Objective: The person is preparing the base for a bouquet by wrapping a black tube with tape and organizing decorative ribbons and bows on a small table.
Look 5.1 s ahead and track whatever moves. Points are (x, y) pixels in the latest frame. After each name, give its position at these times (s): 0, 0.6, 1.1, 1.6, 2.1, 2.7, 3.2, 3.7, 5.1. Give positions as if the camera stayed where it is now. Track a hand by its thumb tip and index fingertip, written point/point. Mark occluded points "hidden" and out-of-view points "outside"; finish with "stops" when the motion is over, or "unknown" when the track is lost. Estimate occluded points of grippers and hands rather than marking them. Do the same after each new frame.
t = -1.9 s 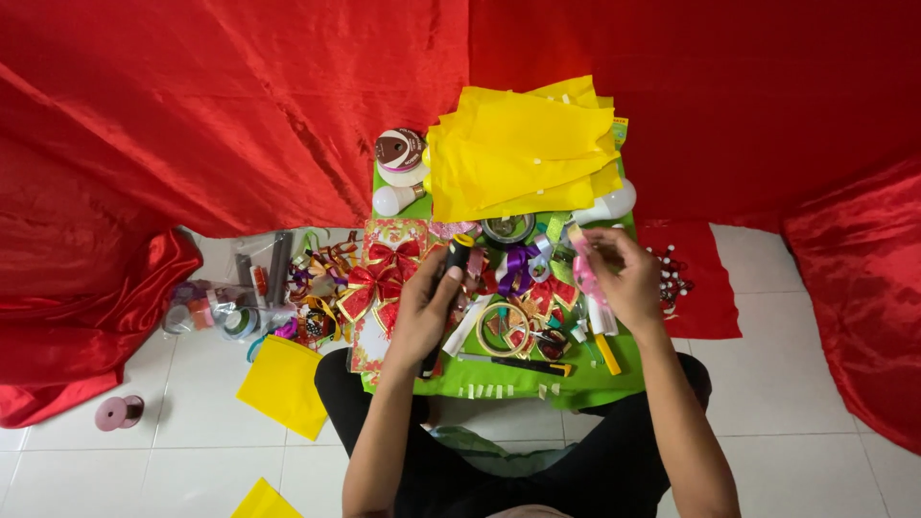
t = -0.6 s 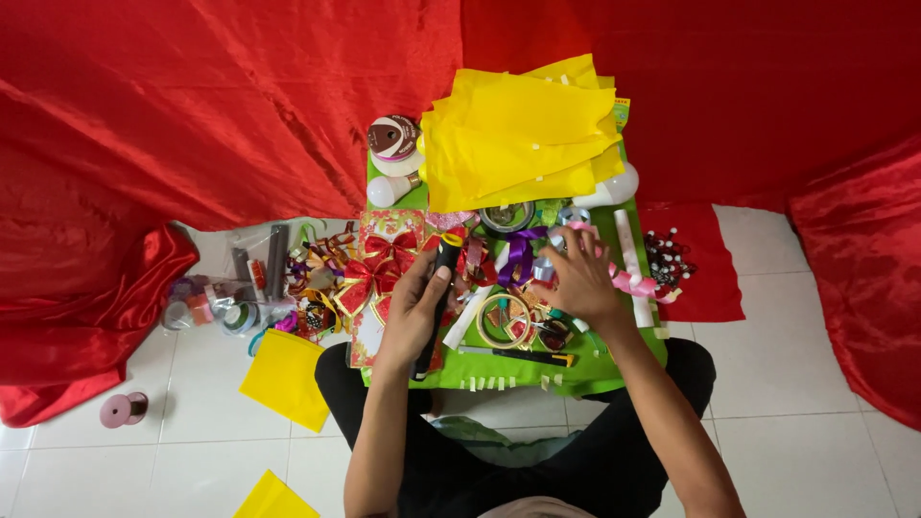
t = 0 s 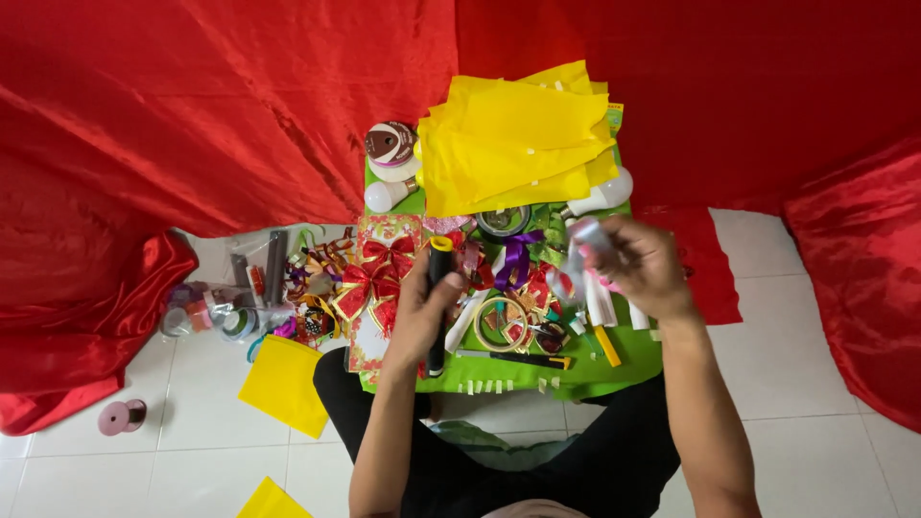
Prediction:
black tube with yellow end: (437, 305) (448, 302) (443, 306) (476, 312) (473, 315) (479, 322) (478, 320) (474, 321) (453, 318)
silver ribbon strip: (584, 249) (520, 279) (522, 270) (530, 285) (515, 283) (520, 300) (517, 296) (516, 300) (495, 290)
left hand: (456, 280)/(459, 264) (486, 289)/(479, 281) (482, 299)/(475, 288) (529, 304)/(522, 292) (516, 297)/(513, 294) (515, 304)/(517, 298) (514, 309)/(514, 298) (515, 309)/(512, 301) (493, 297)/(495, 299)
right hand: (578, 259)/(581, 245) (559, 279)/(557, 287) (573, 247)/(567, 239) (544, 284)/(548, 263) (519, 283)/(523, 279) (530, 287)/(526, 289) (519, 304)/(526, 291) (533, 293)/(525, 295) (560, 403)/(565, 397)

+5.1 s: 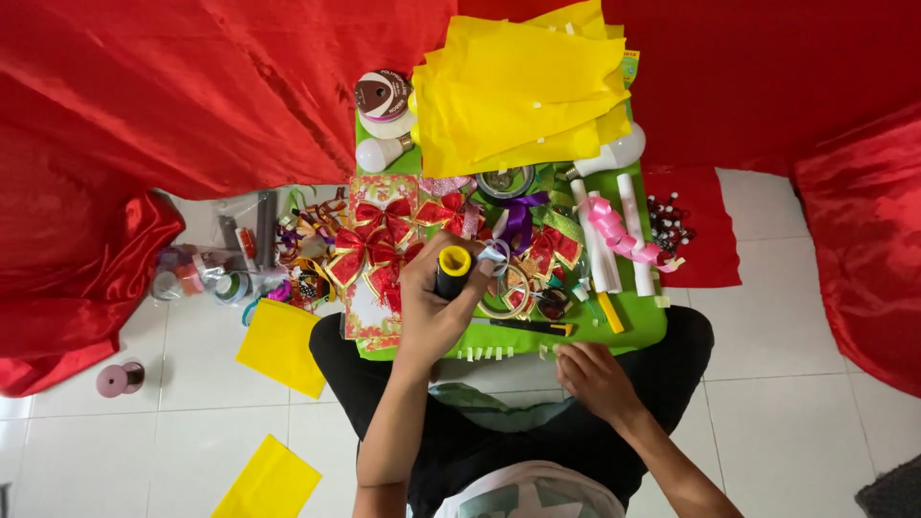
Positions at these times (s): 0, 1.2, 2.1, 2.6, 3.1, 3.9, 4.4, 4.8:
black tube with yellow end: (448, 286) (472, 280) (454, 293) (457, 293) (457, 299) (454, 292) (456, 275) (460, 295)
silver ribbon strip: (494, 256) (519, 263) (537, 264) (542, 272) (540, 268) (539, 259) (541, 240) (554, 278)
left hand: (491, 262)/(493, 265) (529, 280)/(505, 256) (532, 287)/(516, 249) (537, 280)/(517, 251) (536, 289)/(524, 273) (528, 283)/(520, 270) (534, 259)/(526, 247) (546, 286)/(531, 259)
right hand: (557, 364)/(562, 359) (542, 256)/(539, 246) (548, 262)/(536, 260) (544, 270)/(543, 242) (547, 261)/(547, 249) (549, 259)/(543, 247) (551, 239)/(546, 232) (565, 279)/(559, 251)

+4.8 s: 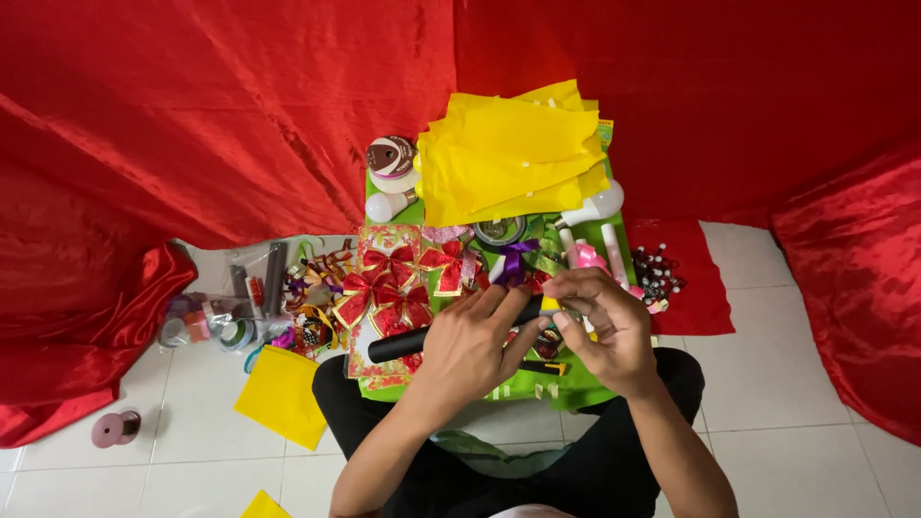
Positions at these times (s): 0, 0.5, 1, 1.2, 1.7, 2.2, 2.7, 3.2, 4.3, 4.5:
silver ribbon strip: (548, 314) (541, 308) (545, 319) (538, 309) (533, 303) (536, 308) (538, 306) (548, 316) (541, 308) (538, 308)
left hand: (541, 320)/(528, 296) (539, 321)/(520, 299) (539, 323)/(527, 294) (530, 324)/(522, 304) (526, 321)/(521, 312) (529, 322)/(519, 314) (531, 321)/(518, 310) (543, 320)/(523, 296) (532, 322)/(523, 316) (530, 321)/(523, 317)
right hand: (558, 315)/(552, 291) (551, 309)/(545, 285) (556, 320)/(546, 295) (557, 317)/(545, 284) (547, 315)/(543, 281) (545, 320)/(541, 289) (554, 317)/(548, 303) (551, 317)/(555, 312) (549, 319)/(546, 308) (547, 317)/(545, 308)

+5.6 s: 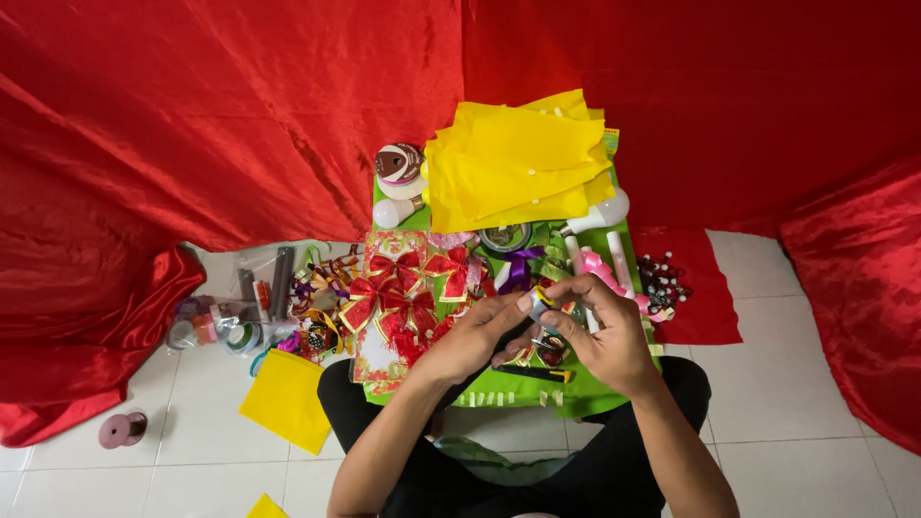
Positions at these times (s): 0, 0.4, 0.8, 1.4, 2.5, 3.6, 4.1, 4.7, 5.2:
black tube with yellow end: (486, 353) (491, 359) (491, 365) (490, 361) (493, 359) (468, 337) (467, 337) (480, 350) (479, 351)
silver ribbon strip: (537, 305) (538, 309) (539, 315) (547, 332) (542, 318) (542, 326) (538, 320) (530, 308) (530, 309)
left hand: (525, 299)/(540, 324) (528, 297)/(544, 328) (530, 299)/(541, 340) (543, 338)/(534, 360) (532, 303)/(534, 345) (534, 330)/(515, 312) (531, 326)/(514, 323) (522, 295)/(526, 326) (522, 298)/(524, 336)
right hand: (543, 316)/(545, 293) (545, 317)/(548, 298) (548, 321)/(549, 306) (549, 342)/(557, 329) (543, 326)/(551, 314) (544, 326)/(550, 324) (553, 318)/(544, 323) (539, 313)/(534, 300) (538, 313)/(533, 304)

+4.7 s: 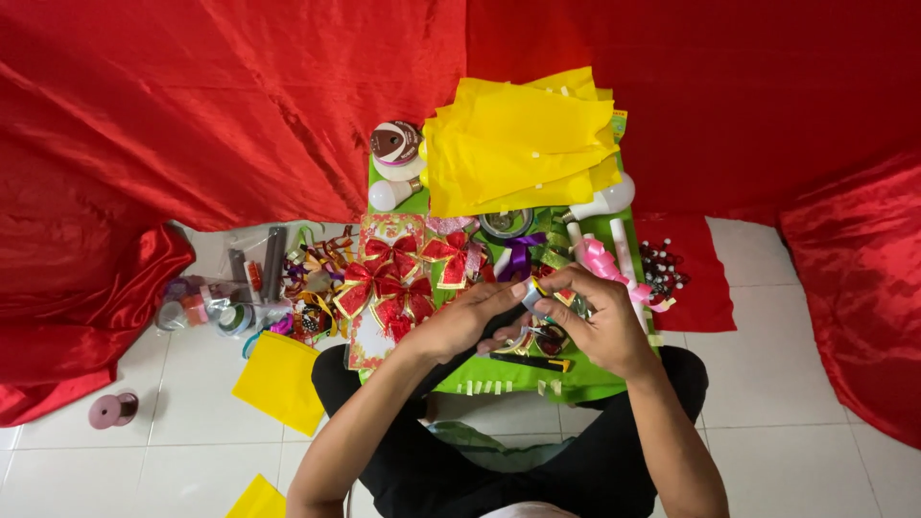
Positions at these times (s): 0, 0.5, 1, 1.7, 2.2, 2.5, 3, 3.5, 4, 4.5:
black tube with yellow end: (478, 340) (477, 341) (464, 331) (461, 324) (465, 319) (462, 317) (459, 315) (458, 314) (462, 326) (463, 331)
silver ribbon strip: (531, 298) (531, 299) (541, 313) (533, 314) (537, 313) (536, 311) (533, 307) (535, 306) (545, 319) (545, 325)
small piece of tape: (509, 386) (509, 386) (509, 386) (509, 386) (509, 386) (509, 386) (509, 386) (535, 360) (568, 327) (551, 324)
left hand: (523, 284)/(526, 316) (524, 288)/(524, 326) (536, 322)/(517, 308) (524, 319)/(513, 309) (528, 319)/(514, 307) (523, 314)/(515, 305) (520, 315)/(515, 294) (520, 312)/(513, 295) (533, 326)/(518, 310) (540, 332)/(519, 315)
right hand: (540, 303)/(535, 290) (539, 303)/(534, 293) (544, 313)/(548, 318) (538, 311)/(545, 310) (541, 307)/(546, 311) (554, 316)/(558, 301) (504, 386)/(507, 377) (510, 383)/(515, 385) (577, 347)/(579, 345) (563, 328)/(565, 321)

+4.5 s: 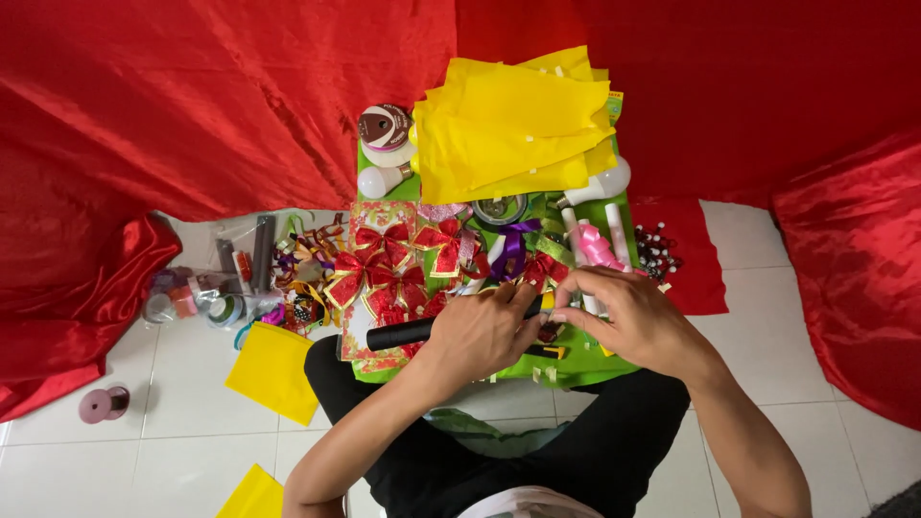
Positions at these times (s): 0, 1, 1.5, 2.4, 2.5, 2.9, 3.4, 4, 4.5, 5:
left hand: (540, 321)/(518, 304) (538, 318)/(518, 304) (536, 317)/(518, 300) (536, 312)/(521, 293) (539, 311)/(521, 292) (540, 309)/(524, 289) (536, 299)/(525, 270) stops
right hand: (563, 316)/(565, 309) (561, 307)/(560, 303) (557, 305)/(570, 282) (572, 295)/(580, 286) (572, 299)/(568, 290) (546, 299)/(543, 305) (545, 286)/(543, 301) (544, 291)/(549, 303) (545, 294)/(544, 300) (538, 279)/(544, 302)

